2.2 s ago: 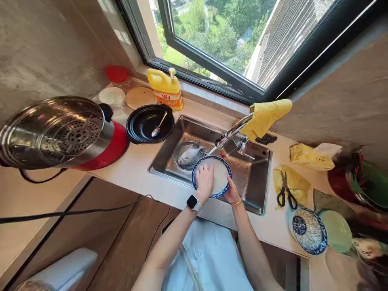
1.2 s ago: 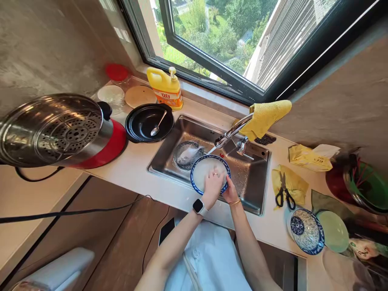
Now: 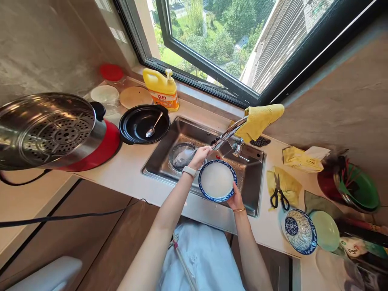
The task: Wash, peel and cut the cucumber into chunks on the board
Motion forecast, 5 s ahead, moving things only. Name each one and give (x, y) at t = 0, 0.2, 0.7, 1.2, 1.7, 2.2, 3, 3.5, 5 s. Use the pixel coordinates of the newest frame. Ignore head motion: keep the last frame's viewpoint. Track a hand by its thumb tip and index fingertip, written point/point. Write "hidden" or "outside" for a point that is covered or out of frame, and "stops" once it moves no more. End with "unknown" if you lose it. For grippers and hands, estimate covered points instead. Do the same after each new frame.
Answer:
blue-and-white patterned bowl of rice: (218, 180) (223, 183) (237, 193) (240, 194) (234, 190) (231, 187) (234, 187) (235, 186) (237, 187)
left hand: (213, 147)/(214, 151) (221, 153)/(220, 156) unknown
right hand: (232, 182)/(227, 179) (238, 185)/(233, 182) (252, 199)/(246, 194) (256, 200)/(249, 194) (250, 192)/(244, 188) (246, 188)/(242, 184) (249, 187)/(245, 185) stops

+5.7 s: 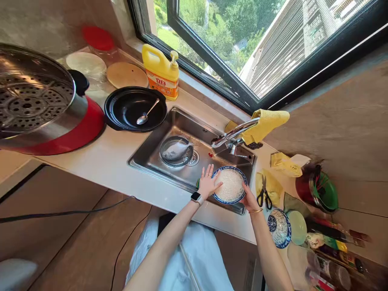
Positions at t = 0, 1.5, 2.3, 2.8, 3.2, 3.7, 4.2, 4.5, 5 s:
right hand: (241, 183)/(238, 180) (244, 179)/(242, 176) (245, 178)/(243, 174) (244, 178)/(242, 175) (244, 178)/(241, 175) (242, 177)/(241, 173) (241, 174)/(240, 169) stops

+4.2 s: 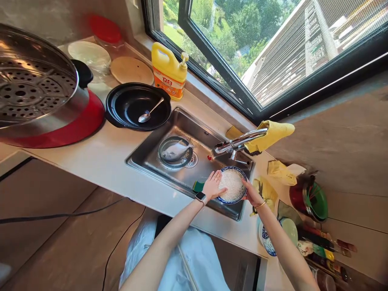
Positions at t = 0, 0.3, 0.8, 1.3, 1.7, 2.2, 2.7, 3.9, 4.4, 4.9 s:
blue-and-white patterned bowl of rice: (232, 185) (232, 185) (233, 184) (233, 183) (223, 177) (208, 180) (196, 178) outside outside outside
left hand: (226, 188)/(222, 173) (227, 187)/(223, 173) (228, 188)/(223, 173) (229, 186)/(224, 171) (227, 182)/(224, 159) (178, 147)/(180, 150) (154, 152)/(151, 139) outside unknown
right hand: (241, 180)/(239, 175) (241, 179)/(240, 175) (242, 179)/(241, 173) (243, 180)/(242, 174) (236, 177)/(228, 173) (223, 180)/(216, 177) (210, 177)/(205, 174) outside unknown

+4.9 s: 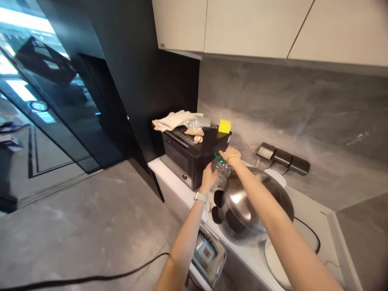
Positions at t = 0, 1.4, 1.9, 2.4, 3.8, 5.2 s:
large clear water bottle with green label: (219, 172) (209, 168) (204, 210) outside (242, 287) (244, 289)
white bottle cap: hidden (212, 144) (241, 192) outside hidden outside
left hand: (217, 170)/(213, 163) (189, 192)/(194, 195) (173, 218)/(182, 213) outside outside/(210, 289) outside
right hand: (220, 152)/(228, 151) (207, 136)/(210, 150) (235, 177)/(230, 196) outside outside outside

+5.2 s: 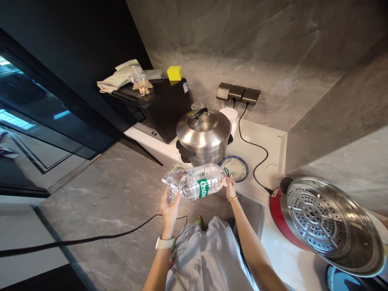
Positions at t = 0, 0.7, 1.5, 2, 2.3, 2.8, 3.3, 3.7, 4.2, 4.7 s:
large clear water bottle with green label: (195, 184) (196, 182) (195, 183) (196, 182) (195, 183) (192, 185) (116, 163) (150, 134) (164, 122) (170, 121)
white bottle cap: (224, 182) (224, 182) (224, 181) (225, 182) (224, 181) (211, 179) (111, 127) (128, 111) (164, 100) (170, 100)
left hand: (180, 191)/(170, 186) (180, 190)/(169, 185) (180, 191)/(169, 186) (180, 190)/(169, 185) (179, 192)/(169, 187) (173, 196)/(176, 195) (150, 174)/(146, 169) (166, 147)/(153, 138) (176, 132)/(163, 118) (178, 128)/(167, 115)
right hand: (226, 177)/(221, 183) (227, 177)/(222, 183) (227, 177)/(222, 183) (227, 177)/(222, 183) (225, 176)/(221, 183) (201, 179)/(202, 180) (107, 117)/(121, 133) (125, 106)/(135, 115) (164, 104)/(167, 104) (168, 106)/(176, 103)

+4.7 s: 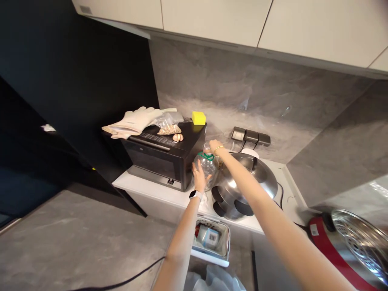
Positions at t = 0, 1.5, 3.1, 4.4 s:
blue-and-white patterned bowl of rice: hidden (270, 218) outside (370, 244)
large clear water bottle with green label: (206, 168) (212, 161) hidden hidden
left hand: (212, 174)/(198, 160) (282, 227)/(270, 214) outside (350, 216)/(349, 216)
right hand: (204, 152)/(210, 148) (285, 234)/(283, 226) outside outside

